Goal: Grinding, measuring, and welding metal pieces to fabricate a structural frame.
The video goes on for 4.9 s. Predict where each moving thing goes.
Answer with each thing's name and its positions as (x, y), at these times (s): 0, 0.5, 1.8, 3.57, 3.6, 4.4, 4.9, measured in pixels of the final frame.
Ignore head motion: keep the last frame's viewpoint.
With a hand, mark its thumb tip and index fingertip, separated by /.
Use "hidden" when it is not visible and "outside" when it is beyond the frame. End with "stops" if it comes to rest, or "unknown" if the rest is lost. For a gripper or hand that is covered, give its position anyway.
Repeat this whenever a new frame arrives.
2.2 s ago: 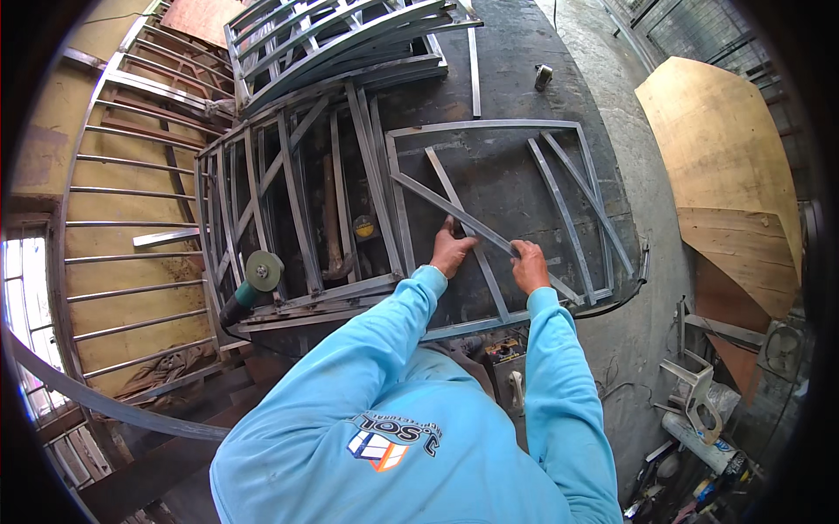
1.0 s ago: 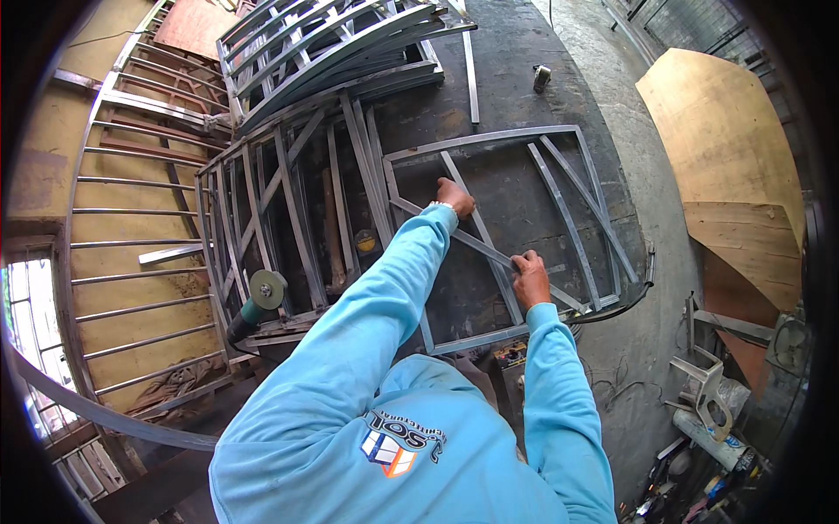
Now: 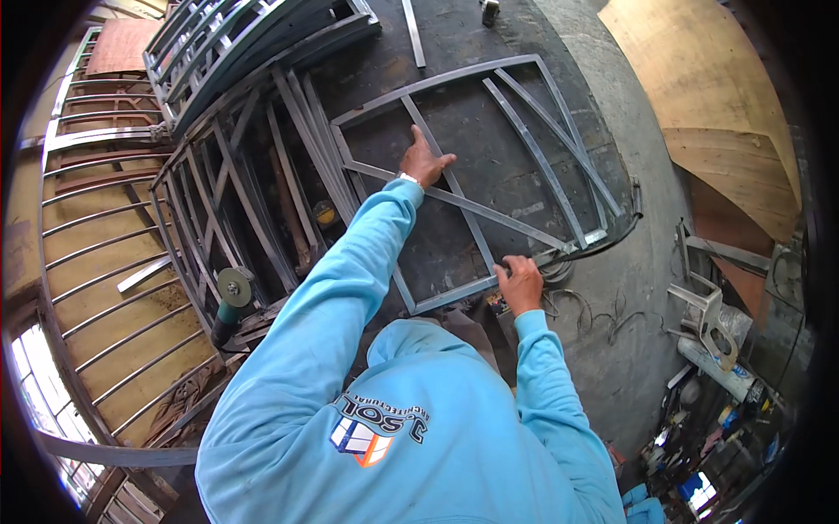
left hand: (448, 158)/(409, 127) (458, 165)/(415, 126) (453, 157)/(417, 127) (451, 150)/(417, 126) (450, 150)/(416, 126) (417, 226)/(413, 198) (382, 362)/(377, 343)
right hand: (497, 265)/(505, 261) (486, 266)/(495, 262) (487, 263)/(493, 264) (480, 269)/(490, 264) (479, 270)/(490, 264) (602, 259)/(601, 266) (630, 193)/(630, 190)

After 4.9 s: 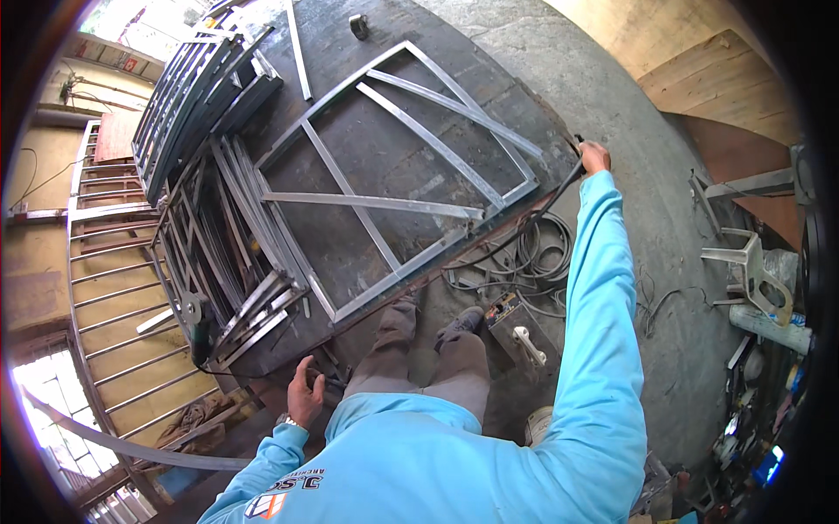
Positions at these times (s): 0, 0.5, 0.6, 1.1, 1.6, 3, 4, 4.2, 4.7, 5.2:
black welding electrode holder: (579, 145) (604, 330) (572, 361) (506, 397) (516, 394) (575, 361) (465, 368) (429, 373) (390, 363) (369, 321)
thin rusty ground clamp: hidden hidden hidden (542, 272) (555, 264) (535, 208) (547, 218) stops
left hand: (322, 375)/(313, 355) (442, 323)/(443, 304) (462, 304)/(461, 291) (528, 279)/(520, 271) (542, 280)/(541, 276) (511, 249)/(506, 236) (364, 249)/(375, 233) (383, 250)/(398, 234) (378, 231)/(396, 226) (371, 221)/(392, 222)
right hand: (585, 140)/(588, 140) (582, 336)/(580, 329) (548, 372)/(548, 364) (485, 401)/(489, 399) (499, 402)/(500, 400) (554, 363)/(557, 346) (441, 376)/(484, 349) (414, 380)/(461, 361) (378, 380)/(423, 365) (385, 316)/(382, 327)

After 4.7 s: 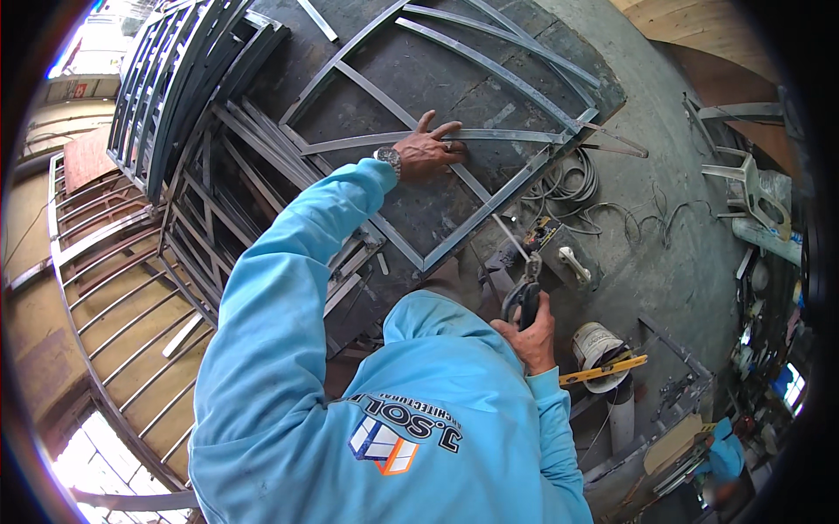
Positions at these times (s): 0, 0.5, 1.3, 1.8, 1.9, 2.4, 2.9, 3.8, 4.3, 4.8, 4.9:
black welding electrode holder: (526, 296) (482, 262) (521, 277) (518, 270) (521, 269) (525, 281) (531, 284) (607, 227) (521, 188) (336, 262) (332, 261)
left hand: (443, 167)/(462, 160) (431, 158)/(454, 157) (413, 131)/(437, 124) (420, 151)/(441, 130) (426, 156)/(451, 138) (438, 162)/(446, 149) (439, 158)/(446, 146) (442, 198)/(451, 171) (451, 268)/(451, 252) (404, 289)/(386, 274) (390, 282)/(374, 270)
right hand: (493, 320)/(528, 295) (484, 253)/(474, 265) (531, 289)/(510, 285) (507, 291)/(511, 273) (506, 288)/(513, 276) (507, 292)/(518, 287) (512, 290)/(521, 289) (585, 222)/(604, 225) (507, 213)/(534, 188) (350, 294)/(349, 258) (342, 293)/(337, 261)

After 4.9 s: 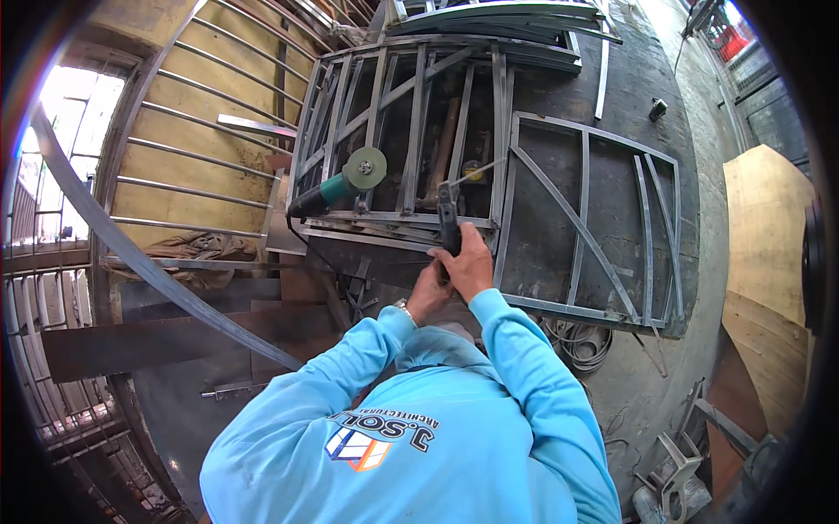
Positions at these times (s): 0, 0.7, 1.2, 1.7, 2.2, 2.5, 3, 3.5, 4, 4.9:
black welding electrode holder: (448, 223) (446, 230) (498, 266) (476, 222) (396, 259) (367, 261) (434, 219) (576, 211) (587, 212) (571, 207)
wooden-handled claw hammer: (442, 155) (442, 155) (442, 155) (442, 155) (442, 155) (444, 156) (729, 189) (575, 414) (553, 354) (557, 343)
left hand: (459, 279)/(455, 259) (447, 275)/(450, 267) (486, 306)/(481, 305) (481, 265)/(474, 269) (415, 287)/(410, 293) (395, 293)/(393, 297) (445, 262)/(440, 265) (562, 258)/(564, 249) (567, 245)/(583, 232) (558, 248)/(567, 236)
right hand: (436, 249)/(460, 228) (506, 322)/(513, 319) (514, 336)/(516, 337) (509, 327)/(511, 327) (453, 198)/(454, 192) (448, 199)/(441, 189) (731, 244)/(730, 212) (619, 427)/(635, 402) (538, 339)/(560, 320) (550, 334)/(565, 328)

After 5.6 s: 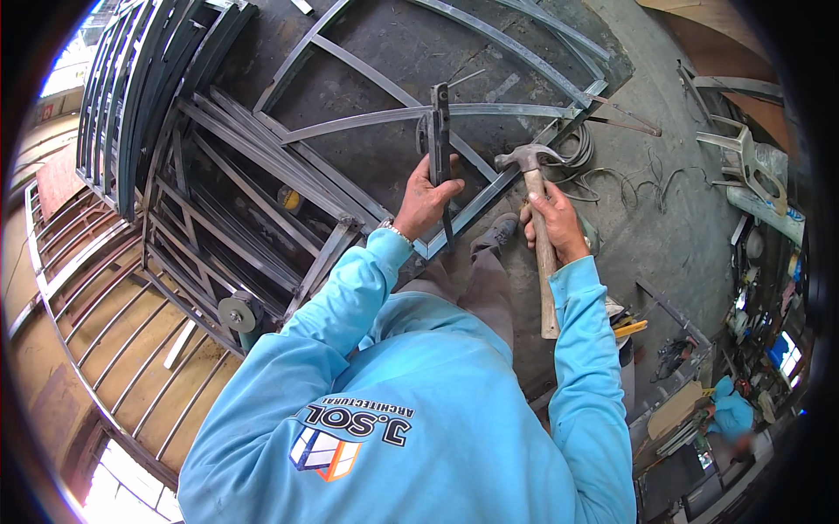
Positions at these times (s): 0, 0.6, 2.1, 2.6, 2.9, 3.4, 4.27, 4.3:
black welding electrode holder: (438, 136) (414, 163) (557, 303) (544, 291) (578, 278) (597, 206) (555, 188) (553, 183)
wooden-handled claw hammer: (540, 229) (528, 213) (454, 222) stops
left hand: (459, 184)/(454, 161) (449, 207)/(443, 194) (456, 162)/(473, 145) (460, 155)/(471, 140) (463, 159)/(477, 144) (462, 166)/(474, 147) stops
right hand: (532, 190)/(529, 185) (515, 215)/(523, 186) (533, 325)/(542, 311) (515, 302)/(526, 300) (559, 295)/(563, 287) (563, 200)/(578, 198) (525, 182)/(540, 176) (523, 181)/(538, 175)

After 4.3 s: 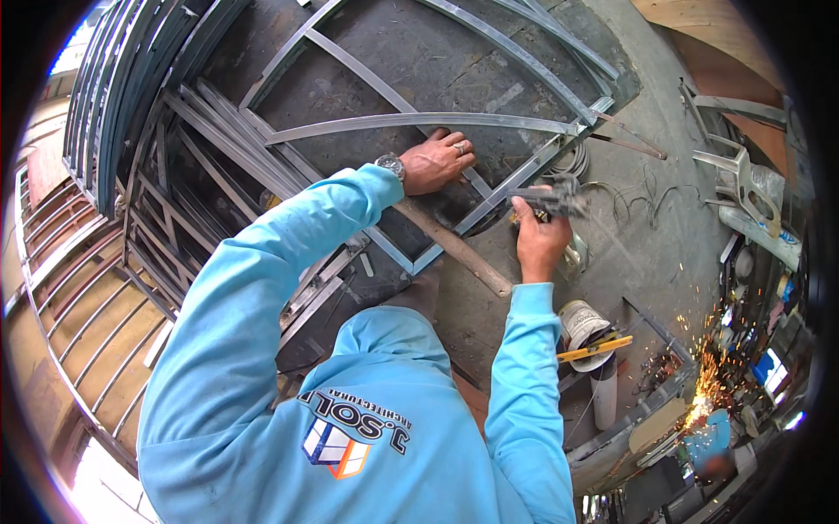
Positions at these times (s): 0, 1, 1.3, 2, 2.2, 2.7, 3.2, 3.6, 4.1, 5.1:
black welding electrode holder: (551, 202) (561, 216) (580, 245) (553, 335) (529, 316) (495, 277) stops
right hand: (519, 198)/(535, 193) (526, 209)/(540, 203) (548, 245)/(559, 238) (538, 341)/(542, 324) (517, 331)/(528, 307) (453, 286)/(493, 280) (451, 282)/(489, 278) stops

